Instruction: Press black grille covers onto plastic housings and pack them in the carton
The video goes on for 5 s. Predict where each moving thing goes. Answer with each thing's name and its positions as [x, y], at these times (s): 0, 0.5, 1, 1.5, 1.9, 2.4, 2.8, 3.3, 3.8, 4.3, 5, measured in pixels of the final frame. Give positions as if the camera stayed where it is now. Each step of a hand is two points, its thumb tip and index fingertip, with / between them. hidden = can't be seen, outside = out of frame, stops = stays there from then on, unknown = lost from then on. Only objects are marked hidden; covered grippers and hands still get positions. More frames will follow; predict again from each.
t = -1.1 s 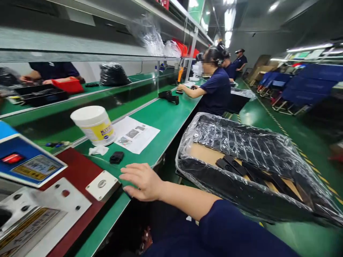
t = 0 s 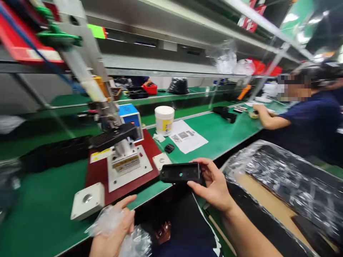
black rectangular plastic housing: [181, 173] [135, 202] [133, 199] [131, 205] [129, 206] [128, 207] [118, 183] [109, 128] [114, 130] stops
crumpled clear plastic bag: hidden [103, 255] [102, 249] [97, 246] [93, 249] [90, 250] [76, 206] [61, 158] [82, 156] [87, 149] [89, 148]
right hand: [190, 180]/[194, 162] [150, 214]/[154, 184] [147, 212]/[149, 179] [146, 215]/[146, 183] [144, 217]/[144, 185] [142, 218]/[143, 187] [133, 194]/[134, 164] [118, 130]/[122, 113] [125, 129]/[124, 117] [125, 120]/[112, 119] [126, 122]/[116, 125]

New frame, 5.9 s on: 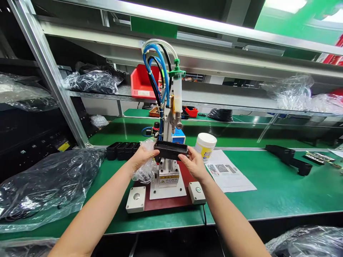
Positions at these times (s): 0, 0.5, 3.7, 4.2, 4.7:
black rectangular plastic housing: [171, 150] [160, 181] [130, 170] [130, 170] hidden
black ribbed grille cover: [167, 158] [154, 194] hidden hidden hidden
black ribbed grille cover: hidden hidden outside outside [173, 156]
crumpled clear plastic bag: [145, 165] [120, 204] hidden outside [138, 180]
left hand: [161, 150]/[161, 146] [136, 204]/[143, 177] outside unknown
right hand: [179, 154]/[179, 148] [172, 186]/[170, 164] unknown

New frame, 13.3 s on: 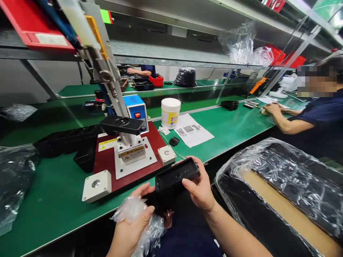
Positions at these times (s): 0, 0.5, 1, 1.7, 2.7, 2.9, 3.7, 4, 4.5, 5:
black rectangular plastic housing: [177, 176] [136, 182] [119, 117] [119, 119] [118, 119] [119, 119] [120, 120] [115, 118] stops
crumpled clear plastic bag: [140, 225] [94, 222] [74, 136] [90, 139] [92, 138] [95, 138] [98, 141] [77, 142] [93, 137] [96, 137]
left hand: [153, 203]/[147, 186] [115, 195]/[113, 171] [103, 117]/[107, 112] [103, 108]/[111, 115] [103, 106]/[115, 107] [103, 109]/[115, 109] [102, 106]/[116, 109] [85, 107]/[91, 106] [101, 109]/[107, 112] [101, 109]/[112, 117]
right hand: [183, 181]/[188, 160] [149, 193]/[152, 161] [127, 124]/[126, 121] [130, 120]/[125, 124] [130, 120]/[126, 124] [131, 121]/[126, 125] [129, 118]/[128, 126] [127, 127]/[120, 115] [128, 119]/[120, 119] [127, 122]/[117, 119]

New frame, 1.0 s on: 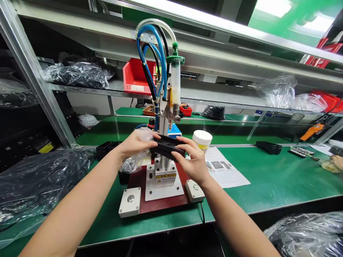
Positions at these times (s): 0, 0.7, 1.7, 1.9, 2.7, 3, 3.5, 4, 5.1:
crumpled clear plastic bag: [137, 153] [143, 158] [144, 157] [145, 157] [145, 160] [132, 157] [144, 156] stops
left hand: [159, 144]/[159, 139] [158, 136]/[159, 140] [157, 134]/[163, 135] [156, 136]/[162, 136] [156, 134]/[162, 136] [147, 133]/[146, 131] [155, 136]/[157, 138] [155, 135]/[158, 142] [156, 136]/[158, 138]

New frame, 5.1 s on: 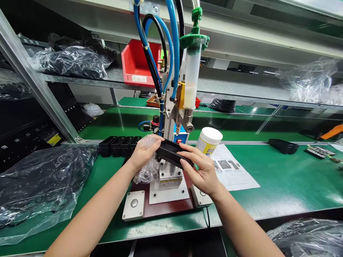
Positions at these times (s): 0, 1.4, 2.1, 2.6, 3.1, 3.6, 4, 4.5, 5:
black rectangular plastic housing: [173, 153] [174, 152] [187, 235] outside [195, 244] outside outside [201, 255] outside
crumpled clear plastic bag: [147, 164] [146, 166] outside outside outside outside outside outside outside
left hand: [161, 140]/[163, 140] [165, 155]/[161, 144] [160, 230]/[162, 215] [167, 249]/[170, 256] outside/[175, 223] outside unknown
right hand: [182, 161]/[176, 155] [176, 163]/[179, 156] [210, 235]/[210, 211] outside/[194, 252] outside/[202, 239] outside outside outside/[197, 239] outside/[200, 248]

